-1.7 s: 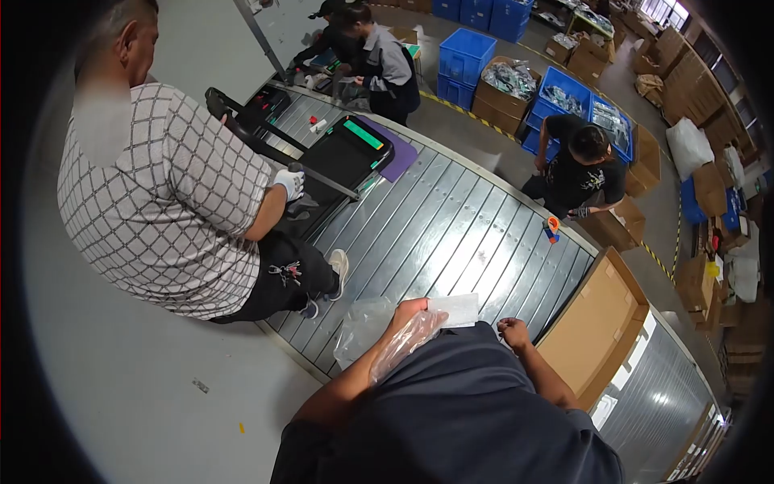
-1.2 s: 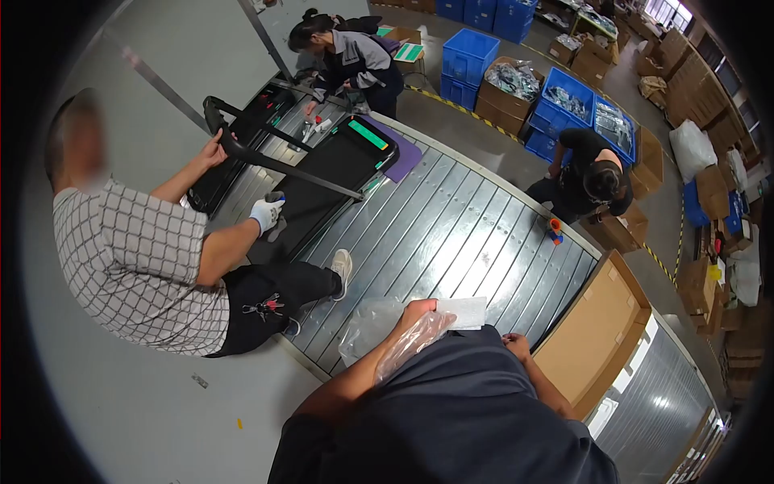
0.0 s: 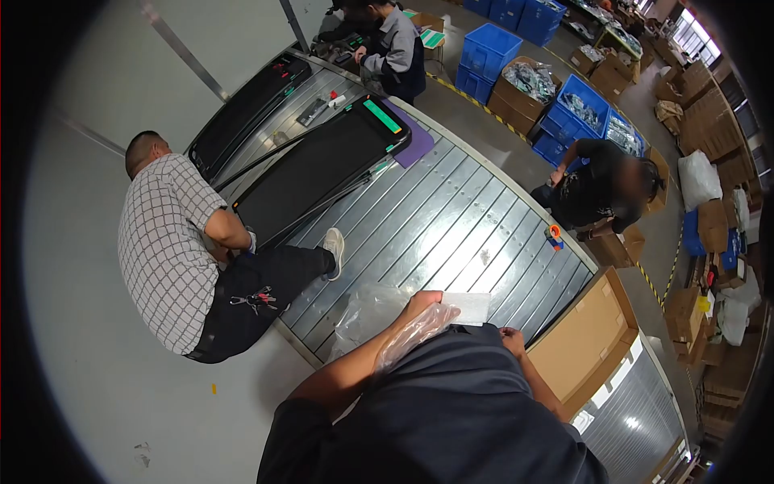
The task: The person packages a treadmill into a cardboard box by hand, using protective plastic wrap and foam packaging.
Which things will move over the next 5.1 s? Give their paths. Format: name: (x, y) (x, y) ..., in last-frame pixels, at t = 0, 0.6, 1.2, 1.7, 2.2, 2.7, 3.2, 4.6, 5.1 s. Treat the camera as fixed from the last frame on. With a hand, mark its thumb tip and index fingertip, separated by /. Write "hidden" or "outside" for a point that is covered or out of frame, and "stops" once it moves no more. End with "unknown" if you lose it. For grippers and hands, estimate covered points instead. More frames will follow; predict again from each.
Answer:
large clear plastic bag: (387, 323) (389, 331) (385, 330) (384, 324) (387, 323) (388, 322) (391, 321) (402, 319) (404, 315)

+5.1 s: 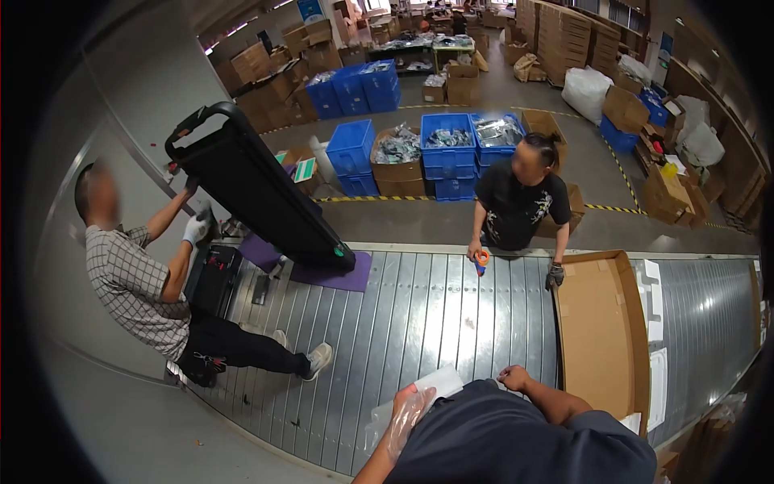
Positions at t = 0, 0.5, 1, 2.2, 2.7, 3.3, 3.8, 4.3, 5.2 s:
black folding treadmill: (266, 196) (266, 196) (266, 196) (266, 196) (266, 196) (266, 196) (213, 135) (200, 154) (192, 154)
large clear plastic bag: (397, 421) (397, 426) (404, 431) (372, 433) (330, 416) (295, 296) (263, 285) (237, 282) (248, 283)
small white foam sheet: (438, 384) (439, 386) (445, 391) (406, 395) (358, 388) (320, 269) (281, 256) (255, 252) (259, 252)
left hand: (435, 389)/(434, 385) (436, 393)/(435, 389) (443, 398)/(442, 393) (399, 407)/(398, 400) (349, 400)/(352, 395) (316, 279)/(320, 283) (280, 266)/(280, 268) (251, 260)/(251, 261) (250, 264)/(254, 264)
right hand: (497, 379)/(501, 378) (496, 379)/(501, 378) (501, 383)/(505, 382) (483, 381)/(489, 380) (449, 351)/(453, 352) (401, 250)/(402, 253) (257, 102)/(266, 96) (266, 95)/(272, 93) (258, 98)/(263, 96)

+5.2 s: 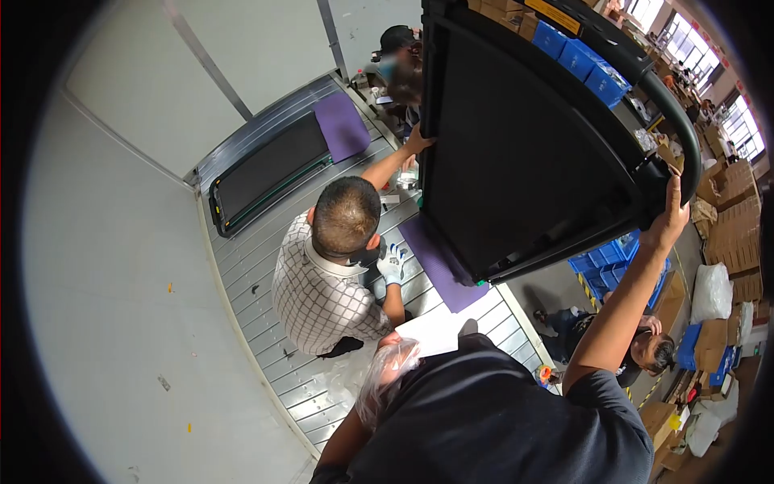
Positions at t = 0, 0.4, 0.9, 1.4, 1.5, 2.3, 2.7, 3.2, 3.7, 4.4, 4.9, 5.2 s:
black folding treadmill: (526, 151) (524, 156) (526, 152) (527, 163) (523, 153) (486, 148) (497, 166) (495, 152) (513, 184) (530, 205) stops
large clear plastic bag: (385, 375) (377, 367) (370, 353) (388, 225) (395, 178) (383, 64) (385, 76) (348, 93) (379, 101) (390, 144) (403, 138) (408, 137)
small white foam sheet: (427, 334) (425, 331) (417, 317) (419, 181) (436, 141) (461, 122) (457, 129) (378, 35) (409, 49) hidden hidden hidden
small white foam sheet: hidden hidden hidden hidden hidden (445, 20) (447, 48) (469, 50) (509, 68) (672, 328) (672, 326) (664, 329)
left hand: (403, 341)/(408, 342) (412, 346)/(410, 335) (408, 339)/(396, 317) (420, 211)/(413, 204) (429, 159)/(425, 154) (433, 87)/(445, 72) (417, 95)/(433, 82) (356, 51)/(358, 51) (412, 63)/(417, 60) (413, 52)/(415, 53) (433, 52)/(437, 49) (435, 55)/(441, 49)
right hand: (676, 177)/(671, 166) (677, 180)/(670, 170) (673, 205)/(672, 181) (671, 206)/(667, 207) (674, 210)/(668, 210) (476, 104)/(508, 88) (464, 114)/(483, 125) (499, 94)/(521, 114) (539, 139)/(547, 146) (647, 341)/(650, 333) (649, 343)/(650, 336) (623, 317)/(631, 320)

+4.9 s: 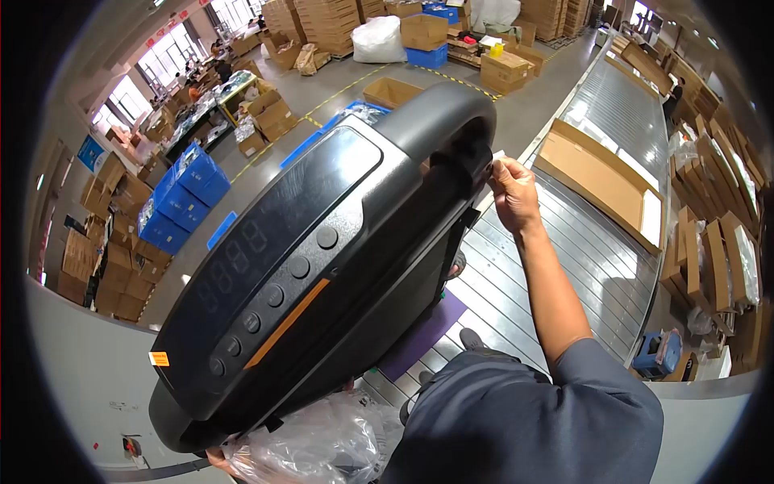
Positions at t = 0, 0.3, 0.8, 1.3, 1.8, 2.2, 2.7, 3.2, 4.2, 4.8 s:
black folding treadmill: (339, 284) (344, 287) (337, 274) (356, 269) stops
large clear plastic bag: (317, 445) (319, 448) (378, 482) outside outside outside outside outside (345, 255) (404, 278)
small white foam sheet: (497, 159) (492, 160) (486, 172) (493, 195) (508, 288) (508, 288) (508, 288) (508, 288) hidden hidden
left hand: (215, 425)/(208, 417) (220, 428)/(210, 419) outside outside outside unknown
right hand: (497, 164)/(485, 162) (465, 198)/(464, 182) (451, 186)/(450, 172) (474, 213)/(467, 189) (446, 464)/(436, 468) (438, 465)/(411, 480) (482, 407)/(483, 396) outside (500, 210)/(492, 206) (502, 206)/(494, 200)

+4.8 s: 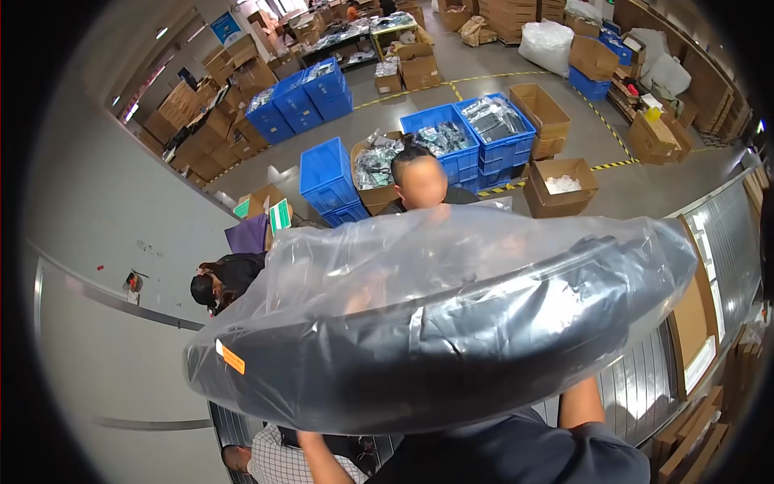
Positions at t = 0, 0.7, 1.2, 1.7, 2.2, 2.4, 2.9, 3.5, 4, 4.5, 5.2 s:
black folding treadmill: (447, 339) (441, 261) (433, 239) (426, 232) (428, 237) (427, 251) (522, 468) outside (586, 462) (669, 380) (714, 317)
large clear plastic bag: (447, 309) (441, 261) (454, 200) (426, 232) (429, 243) (427, 252) (536, 459) outside (589, 459) (669, 380) (713, 317)
left hand: (325, 393)/(320, 380) (334, 354)/(326, 335) (333, 353)/(329, 345) (331, 340)/(326, 331) (293, 335)/(289, 328) (292, 373)/(289, 370) (339, 418)/(350, 414) outside outside/(523, 475) (628, 417)/(623, 417) (699, 348)/(696, 350)
right hand: (583, 299)/(581, 287) (582, 276)/(570, 264) (611, 228)/(595, 216) (608, 227)/(592, 217) (659, 189)/(629, 174) (661, 228)/(643, 169) (664, 455)/(687, 425) outside outside/(611, 482) (689, 409)/(683, 408) (725, 338)/(722, 338)

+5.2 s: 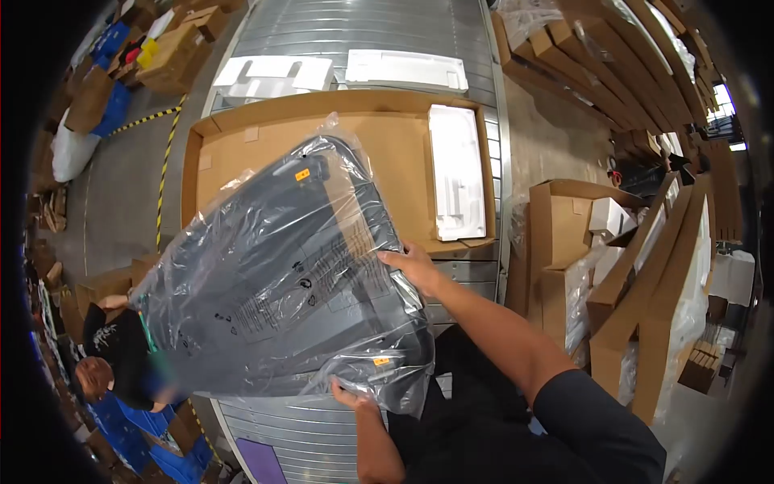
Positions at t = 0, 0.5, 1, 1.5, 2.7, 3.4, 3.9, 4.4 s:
black folding treadmill: (290, 290) (331, 185) (335, 164) (173, 255) stops
large clear plastic bag: (290, 290) (331, 185) (335, 164) (173, 255) stops
left hand: (331, 379)/(340, 367) (360, 273)/(362, 267) (354, 234)/(354, 231) (366, 341)/(365, 341) outside outside stops
right hand: (383, 257)/(381, 247) (421, 172)/(418, 179) (421, 174)/(424, 178) (412, 270)/(417, 259) outside outside outside outside

